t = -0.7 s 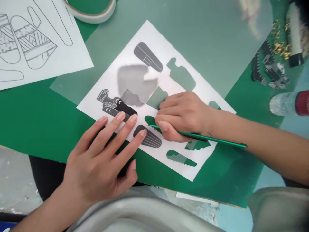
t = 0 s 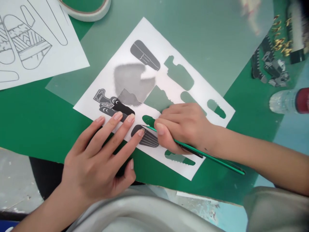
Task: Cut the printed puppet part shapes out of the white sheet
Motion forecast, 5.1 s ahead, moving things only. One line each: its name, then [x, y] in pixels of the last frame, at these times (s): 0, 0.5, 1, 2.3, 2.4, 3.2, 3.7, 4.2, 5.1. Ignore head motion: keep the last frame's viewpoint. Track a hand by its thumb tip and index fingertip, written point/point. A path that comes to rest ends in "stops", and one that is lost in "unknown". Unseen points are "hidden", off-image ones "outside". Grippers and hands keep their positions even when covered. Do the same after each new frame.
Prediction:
green craft knife: [191, 149] [189, 150] [233, 124] [219, 152] [228, 152] hidden [138, 73] [143, 83] [146, 87]
left hand: [131, 156]/[143, 130] [130, 158]/[143, 132] [132, 157]/[144, 132] [145, 174]/[156, 144] [146, 174]/[156, 144] [147, 173]/[157, 144] [147, 173]/[156, 144] [147, 172]/[155, 143] [147, 174]/[153, 140]
right hand: [156, 126]/[169, 138] [156, 128]/[167, 139] [196, 99]/[211, 128] [172, 135]/[169, 142] [184, 130]/[168, 140] unknown

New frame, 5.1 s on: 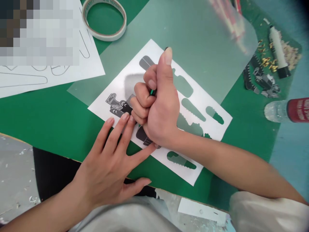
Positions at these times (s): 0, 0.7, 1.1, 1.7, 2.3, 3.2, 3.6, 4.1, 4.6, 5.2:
right hand: [161, 28]/[155, 92] [158, 52]/[156, 93] [157, 35]/[157, 93] [169, 24]/[158, 94] [161, 29]/[159, 93] [165, 29]/[161, 94] [163, 33]/[163, 94] [156, 53]/[163, 91] [155, 45]/[163, 88] [166, 28]/[163, 91]

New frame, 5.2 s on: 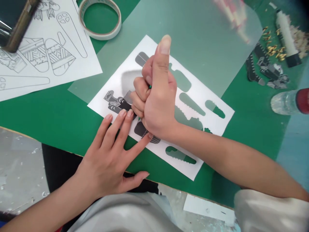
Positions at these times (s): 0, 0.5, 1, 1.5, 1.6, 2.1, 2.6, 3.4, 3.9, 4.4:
green craft knife: [150, 87] [150, 87] [152, 87] [154, 86] [153, 86] [155, 85] [156, 86] [159, 88] [194, 69] [195, 94]
right hand: [151, 19]/[156, 85] [152, 44]/[158, 86] [154, 50]/[159, 84] [170, 9]/[158, 86] [167, 10]/[158, 85] [166, 37]/[163, 84] [169, 40]/[162, 83] [179, 37]/[163, 86] [156, 33]/[157, 77] [143, 95]/[169, 106]

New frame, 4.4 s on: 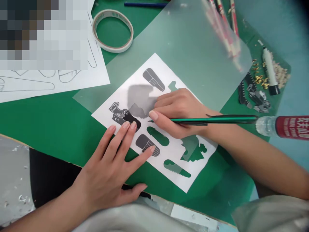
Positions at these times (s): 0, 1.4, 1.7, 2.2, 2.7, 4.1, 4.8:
green craft knife: [198, 120] [192, 118] [192, 118] [194, 120] [195, 120] [190, 130] [191, 129]
right hand: [150, 113]/[172, 124] [143, 116]/[165, 127] [143, 116]/[165, 126] [145, 118]/[169, 126] [145, 118]/[169, 126] [142, 127]/[166, 131] [140, 130]/[164, 131]

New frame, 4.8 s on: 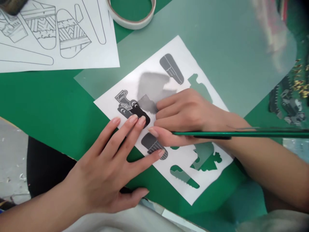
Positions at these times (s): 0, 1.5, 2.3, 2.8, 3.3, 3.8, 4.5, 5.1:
green craft knife: [220, 135] [209, 116] [212, 115] [215, 119] [215, 125] [213, 126] [215, 128] [237, 106]
right hand: [150, 128]/[177, 132] [148, 132]/[170, 127] [150, 129]/[175, 124] [151, 129]/[172, 126] [154, 132]/[170, 125] [155, 137]/[170, 125] [156, 139]/[172, 126] [175, 115]/[186, 109]

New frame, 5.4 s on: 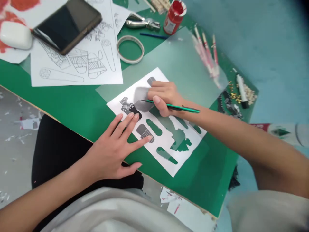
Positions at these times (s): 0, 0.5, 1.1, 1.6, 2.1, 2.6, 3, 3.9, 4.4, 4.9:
green craft knife: [170, 106] [191, 148] [182, 152] [179, 149] [184, 146] [184, 146] [189, 138] [191, 142] [181, 144] [180, 145]
left hand: [141, 163]/[151, 138] [140, 161]/[153, 139] [138, 159]/[148, 131] [139, 158]/[147, 128] [140, 160]/[152, 134] stops
right hand: [155, 99]/[155, 105] [174, 122]/[177, 139] [170, 130]/[167, 139] [167, 127]/[167, 138] [172, 124]/[167, 134] [169, 123]/[168, 135] [175, 118]/[175, 133] [169, 118]/[172, 128] [162, 127]/[169, 131] [163, 125]/[171, 132]

